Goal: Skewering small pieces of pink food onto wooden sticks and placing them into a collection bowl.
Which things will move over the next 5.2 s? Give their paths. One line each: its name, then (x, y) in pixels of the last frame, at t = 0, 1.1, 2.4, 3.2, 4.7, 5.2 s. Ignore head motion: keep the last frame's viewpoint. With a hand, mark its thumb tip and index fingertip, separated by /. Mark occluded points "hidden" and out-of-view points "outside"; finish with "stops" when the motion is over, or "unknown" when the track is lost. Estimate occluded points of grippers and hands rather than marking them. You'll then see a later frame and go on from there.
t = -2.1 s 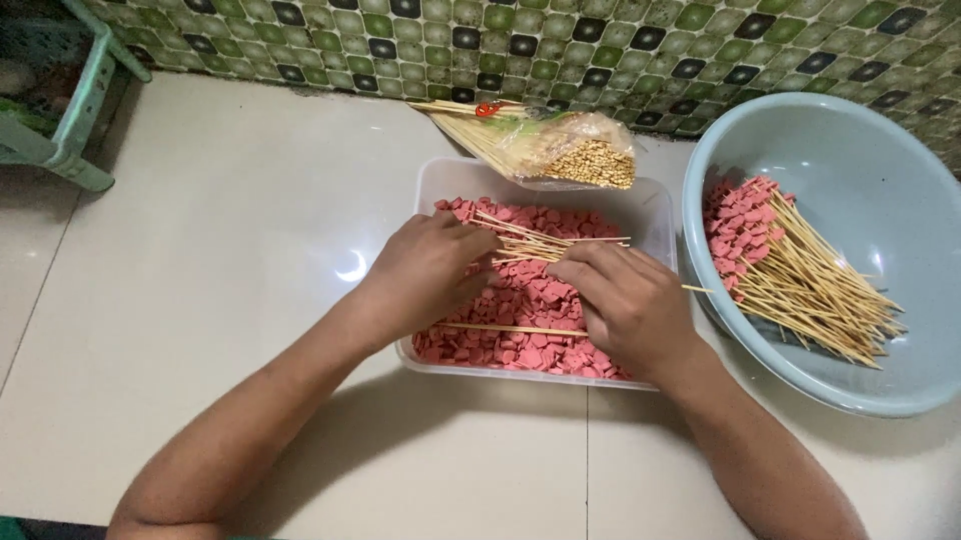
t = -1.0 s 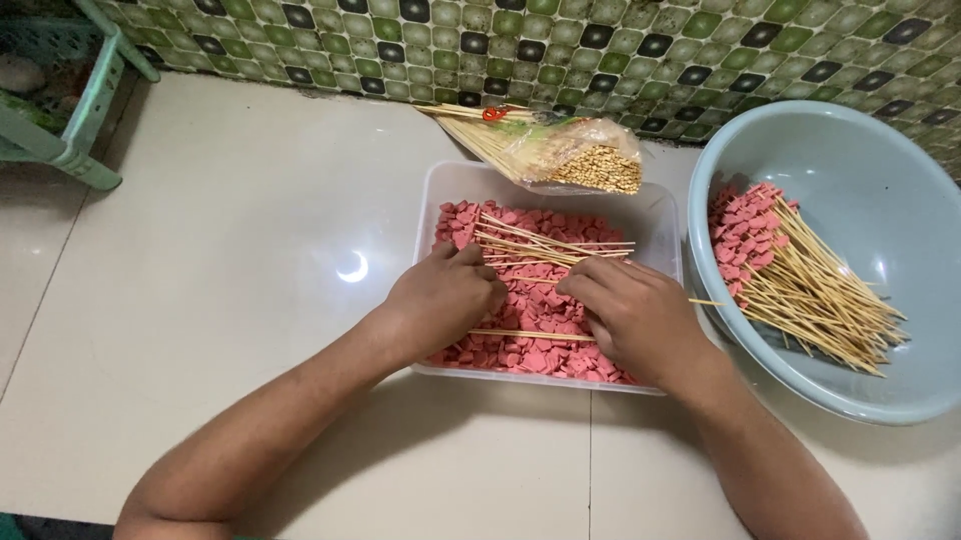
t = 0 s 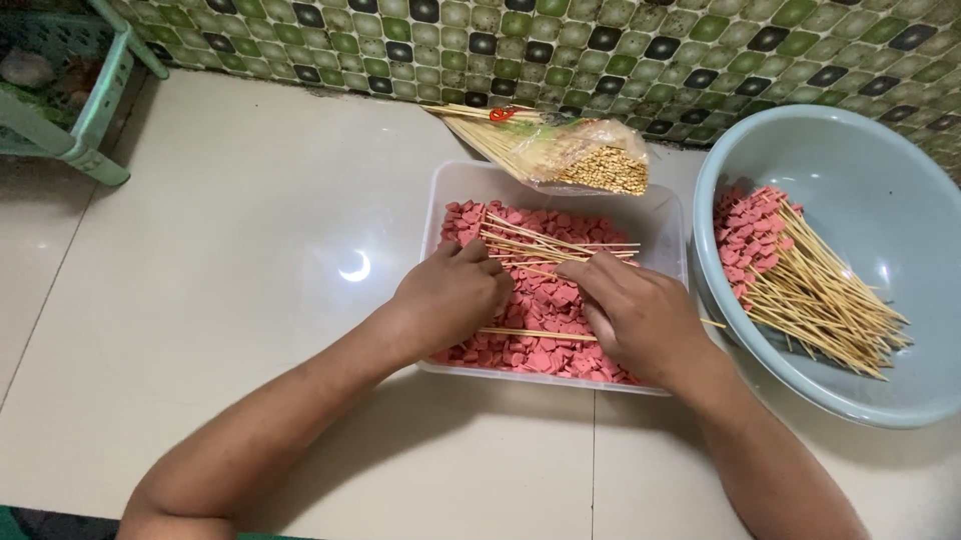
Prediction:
wooden skewer: (619, 294) (649, 293) (623, 300) (646, 291) (625, 299) (628, 288)
left hand: (494, 301)/(496, 295) (510, 290)/(513, 280) (494, 310)/(498, 301) (517, 305)/(529, 297) (523, 262)/(535, 259) (512, 264)/(514, 258)
right hand: (593, 304)/(559, 273) (611, 276)/(594, 268) (585, 302)/(561, 282) (608, 288)/(586, 272) (595, 301)/(573, 285) (598, 290)/(580, 278)

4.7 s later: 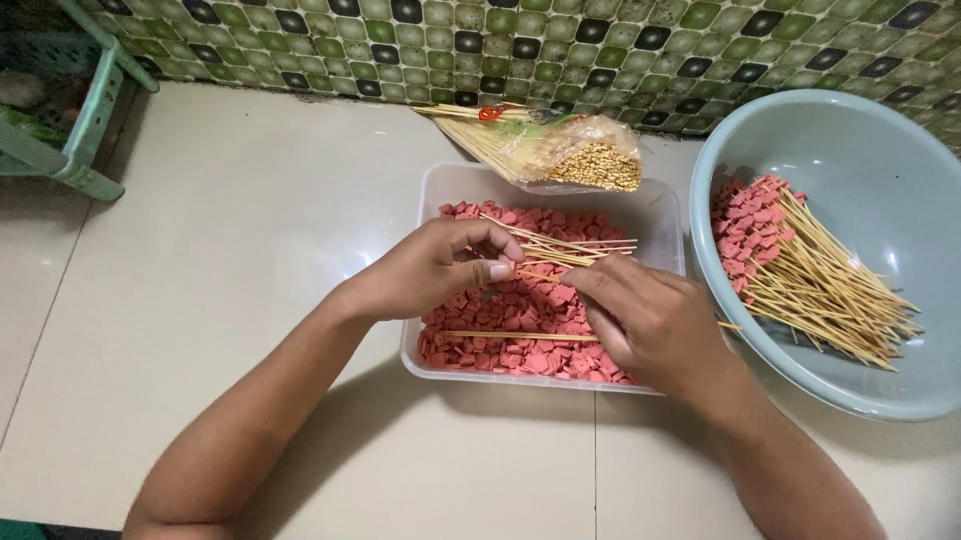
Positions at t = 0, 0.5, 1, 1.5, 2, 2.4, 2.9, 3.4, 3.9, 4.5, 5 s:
wooden skewer: (619, 297) (621, 286) (568, 232) (560, 245) hidden hidden hidden hidden hidden hidden hidden
wooden skewer: (533, 334) (533, 334) (533, 334) (533, 334) (533, 334) (533, 334) (533, 334) (604, 303) (617, 298) (633, 297) (626, 295)
left hand: (513, 263)/(525, 260) (502, 266)/(504, 259) (429, 221)/(435, 211) (440, 239)/(444, 235) (475, 285)/(479, 279) (477, 342)/(486, 319) (475, 326)/(485, 315) (512, 302)/(507, 285) (514, 288)/(517, 276) (473, 305)/(490, 302) (476, 310)/(502, 308)
right hand: (589, 299)/(565, 284) (591, 289)/(572, 277) (617, 248)/(610, 241) (589, 255)/(587, 245) (587, 256)/(589, 247) (580, 290)/(575, 283) (578, 283)/(573, 276) (548, 319)/(544, 288) (572, 303)/(547, 291) (595, 296)/(557, 285) (585, 308)/(554, 295)

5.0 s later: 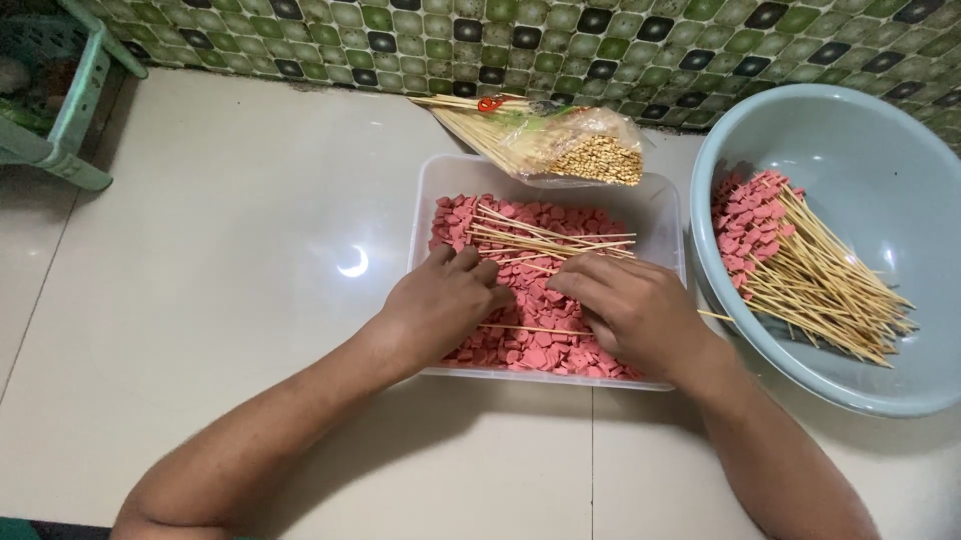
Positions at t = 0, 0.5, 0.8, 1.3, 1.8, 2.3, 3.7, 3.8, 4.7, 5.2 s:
wooden skewer: (626, 291) (622, 294) (622, 295) (621, 297) (628, 294) (623, 292) (570, 244) (568, 241) (555, 242) hidden
left hand: (474, 305)/(500, 303) (477, 310)/(494, 308) (483, 310)/(505, 310) (473, 306)/(493, 304) (506, 287)/(513, 278) (511, 250)/(517, 244) (447, 230)/(455, 221) (441, 227)/(451, 219) (453, 237)/(461, 227) (467, 327)/(476, 315)
right hand: (583, 304)/(553, 290) (575, 307)/(548, 294) (573, 309)/(547, 294) (571, 309)/(544, 294) (584, 292)/(554, 281) (586, 284)/(554, 271) (599, 266)/(595, 256) (608, 257)/(609, 249) (586, 278)/(579, 266) (581, 277)/(576, 267)

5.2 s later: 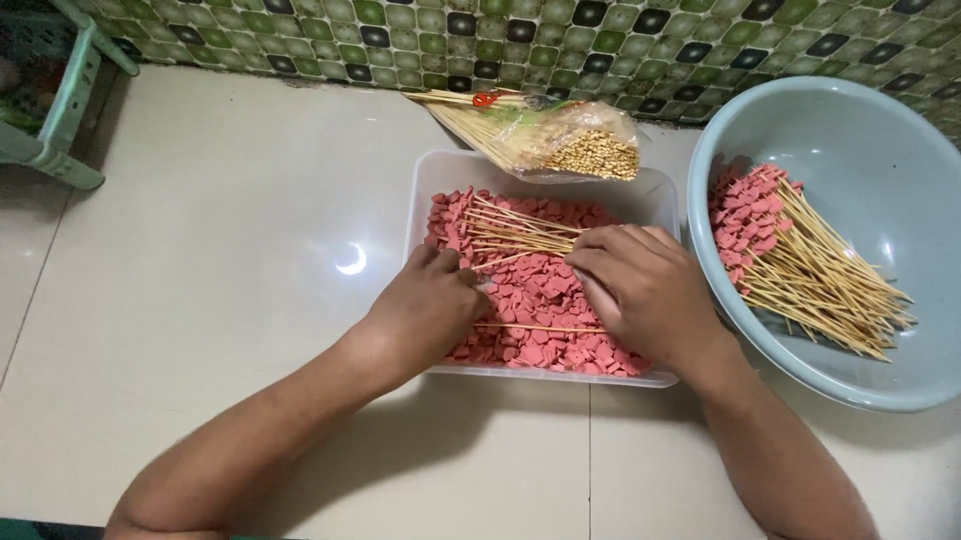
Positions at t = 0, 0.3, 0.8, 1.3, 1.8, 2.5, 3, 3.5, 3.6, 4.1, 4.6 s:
wooden skewer: (532, 327) (532, 327) (619, 299) (643, 287) (642, 290) (640, 290) (641, 291) (642, 292) (642, 292) (639, 291) (634, 292)
left hand: (464, 324)/(473, 312) (460, 307)/(469, 305) (521, 287)/(510, 275) (521, 279)/(512, 263) (494, 324)/(508, 313) (485, 328)/(497, 313) (501, 306)/(512, 302) (519, 263)/(524, 255) (520, 265)/(525, 256) (521, 263)/(533, 260) (520, 273)/(529, 265)
right hand: (578, 273)/(573, 263) (570, 282)/(565, 274) (553, 306)/(543, 293) (572, 291)/(551, 277) (583, 293)/(550, 268) (583, 292)/(549, 270) (582, 291)/(552, 265) (581, 289)/(552, 264) (581, 290)/(551, 268) (581, 289)/(549, 266) (573, 293)/(546, 273)

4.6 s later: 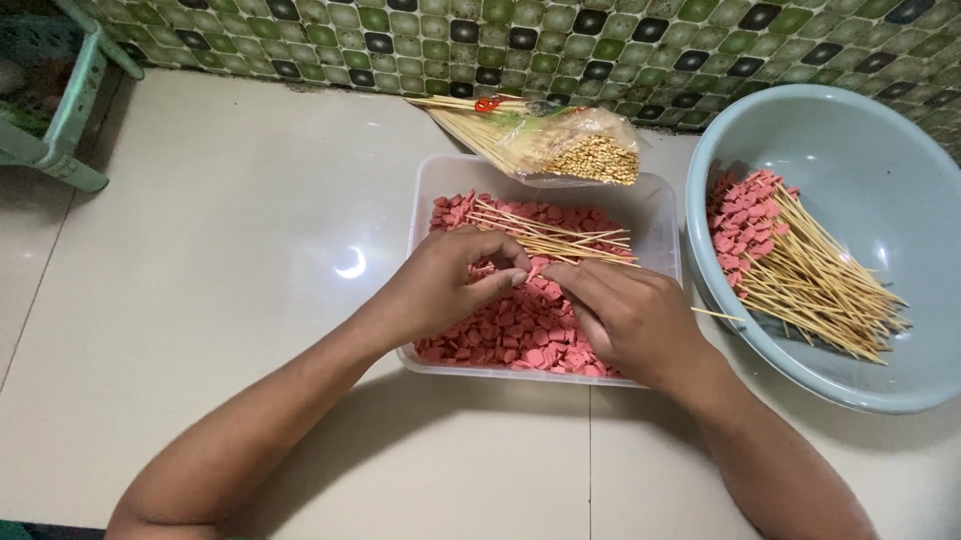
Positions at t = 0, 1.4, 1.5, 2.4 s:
wooden skewer: (634, 295) (544, 240) hidden hidden
left hand: (521, 276)/(530, 268) (451, 244)/(458, 231) (451, 245)/(458, 221) (496, 259)/(504, 233)
right hand: (574, 296)/(547, 276) (580, 264)/(571, 250) (573, 267)/(569, 247) (553, 261)/(551, 243)

